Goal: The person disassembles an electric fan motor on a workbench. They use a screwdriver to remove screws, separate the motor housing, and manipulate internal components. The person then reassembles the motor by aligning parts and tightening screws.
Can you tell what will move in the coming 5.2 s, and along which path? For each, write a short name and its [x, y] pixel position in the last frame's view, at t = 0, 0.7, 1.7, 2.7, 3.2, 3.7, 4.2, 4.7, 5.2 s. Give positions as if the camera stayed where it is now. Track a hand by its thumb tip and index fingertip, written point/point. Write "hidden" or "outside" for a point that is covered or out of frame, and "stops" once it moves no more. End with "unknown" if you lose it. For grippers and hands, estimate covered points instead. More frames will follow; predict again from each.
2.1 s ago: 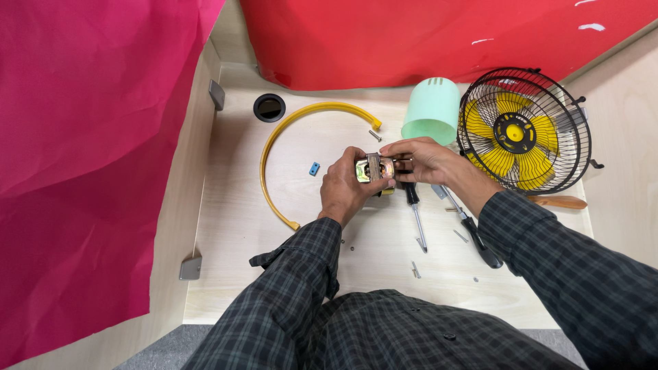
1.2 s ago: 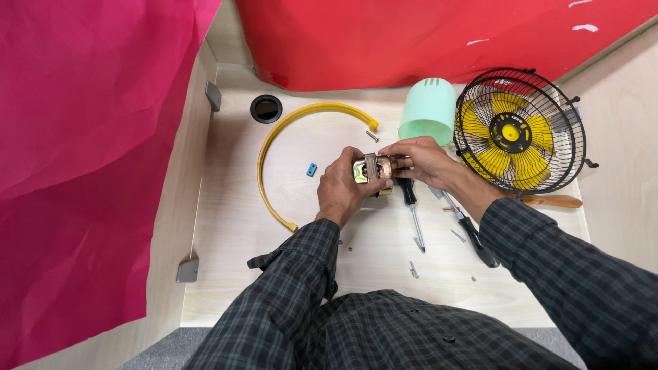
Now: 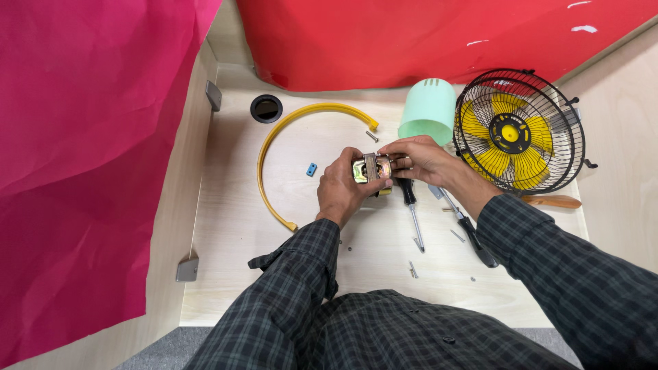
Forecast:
left hand: [393, 185]/[363, 164] [393, 186]/[363, 165] [393, 184]/[360, 161] [352, 155]/[351, 153] [398, 194]/[371, 162] [389, 191]/[368, 162] [396, 194]/[373, 165] stops
right hand: [386, 148]/[380, 152] [384, 151]/[380, 152] [390, 144]/[384, 148] [385, 150]/[379, 154] [389, 162]/[385, 165] [396, 162]/[391, 158] [395, 168]/[391, 161] [393, 162]/[392, 156] [391, 163]/[390, 158]

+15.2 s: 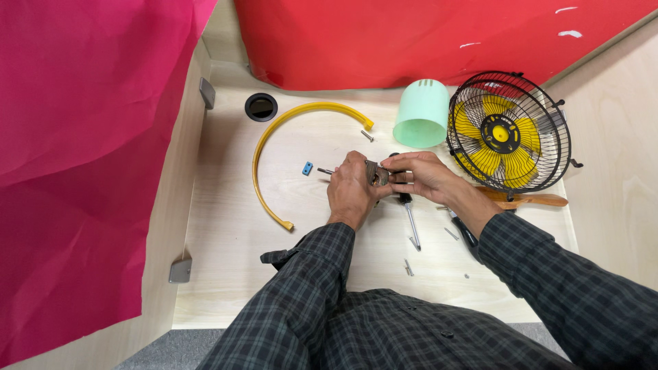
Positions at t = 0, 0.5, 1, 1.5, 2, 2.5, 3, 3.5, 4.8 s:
metal fan motor: [375, 175] [371, 172] [368, 178] [368, 180] [370, 181] [369, 179] [368, 179] [368, 179] [368, 190]
left hand: [392, 190]/[364, 167] [391, 187]/[360, 162] [385, 195]/[364, 165] [380, 205]/[372, 171] [383, 204]/[370, 169] [383, 197]/[367, 165] [384, 199]/[368, 167] [384, 197]/[366, 164] [378, 159]/[377, 156]
right hand: [388, 163]/[383, 164] [391, 158]/[386, 158] [400, 168]/[400, 160] [387, 188]/[390, 179] [396, 192]/[392, 183] [437, 170]/[438, 164] [455, 187]/[457, 175] [442, 171]/[444, 166] [398, 155]/[393, 157]

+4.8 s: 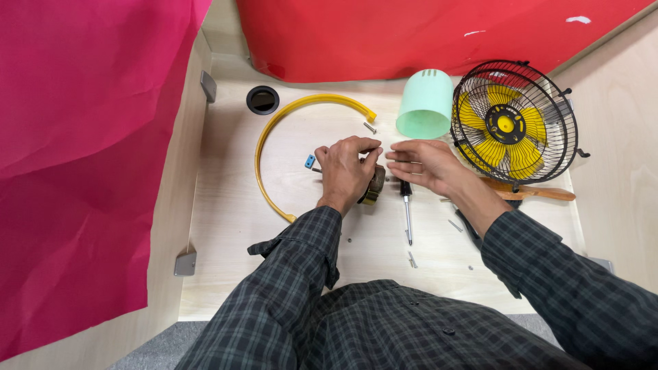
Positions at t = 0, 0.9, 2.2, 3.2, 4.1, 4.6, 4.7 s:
black-handled screwdriver: [406, 194] [387, 134] [346, 131] [336, 112] [345, 143] [342, 144] [338, 147]
left hand: [379, 151]/[378, 148] [369, 127]/[362, 150] [320, 121]/[348, 134] [322, 98]/[340, 104] [372, 163]/[353, 153] [358, 156]/[349, 151] [356, 157]/[345, 149]
right hand: [400, 147]/[395, 150] [379, 143]/[387, 126] [383, 155]/[379, 147] [396, 140]/[391, 139] [381, 160]/[381, 160] [385, 160]/[385, 160] [384, 160]/[388, 159]

